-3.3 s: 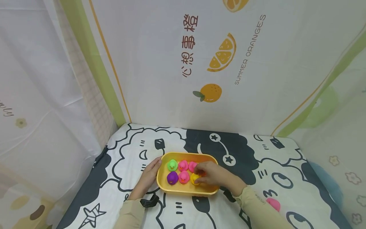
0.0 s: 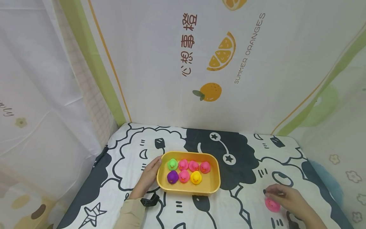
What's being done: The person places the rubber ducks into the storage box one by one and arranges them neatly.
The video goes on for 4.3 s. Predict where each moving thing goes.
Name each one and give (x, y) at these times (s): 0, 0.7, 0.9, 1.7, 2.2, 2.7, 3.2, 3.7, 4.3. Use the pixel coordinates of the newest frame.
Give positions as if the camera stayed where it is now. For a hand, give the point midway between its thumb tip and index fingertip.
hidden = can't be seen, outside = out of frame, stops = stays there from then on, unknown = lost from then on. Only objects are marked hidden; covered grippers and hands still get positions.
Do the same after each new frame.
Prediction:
pink rubber duck: (272, 204) (272, 204) (271, 203) (270, 200) (267, 195) (259, 182) (241, 169) (214, 169) (208, 179)
right hand: (263, 194) (269, 204) (268, 204) (268, 199) (266, 194) (258, 182) (240, 169) (213, 170) (204, 179)

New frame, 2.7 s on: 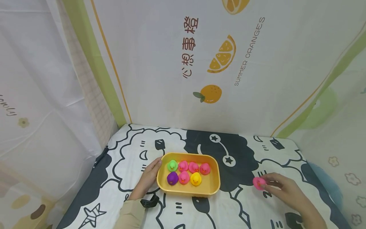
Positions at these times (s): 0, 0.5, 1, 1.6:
pink rubber duck: (259, 183) (241, 170) (215, 170) (208, 180)
right hand: (257, 183) (240, 170) (213, 171) (204, 180)

